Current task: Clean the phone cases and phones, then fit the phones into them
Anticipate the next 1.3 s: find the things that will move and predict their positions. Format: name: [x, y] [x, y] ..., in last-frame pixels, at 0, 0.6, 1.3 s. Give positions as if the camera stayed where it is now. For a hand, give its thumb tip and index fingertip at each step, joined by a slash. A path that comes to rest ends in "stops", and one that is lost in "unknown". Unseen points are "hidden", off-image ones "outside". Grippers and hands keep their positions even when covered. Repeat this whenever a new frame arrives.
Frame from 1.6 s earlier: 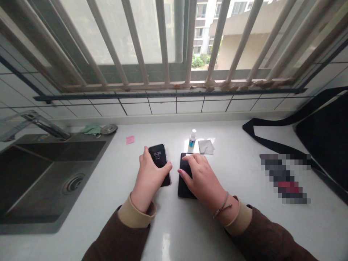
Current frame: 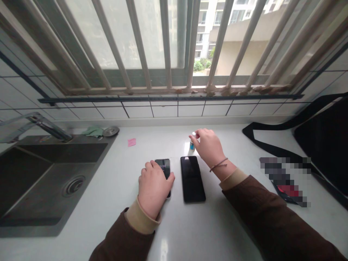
small white bottle with blue label: [192, 142] [166, 143] [166, 144]
right hand: [192, 135]/[194, 137] [162, 139]/[166, 140] [208, 144]/[206, 145]

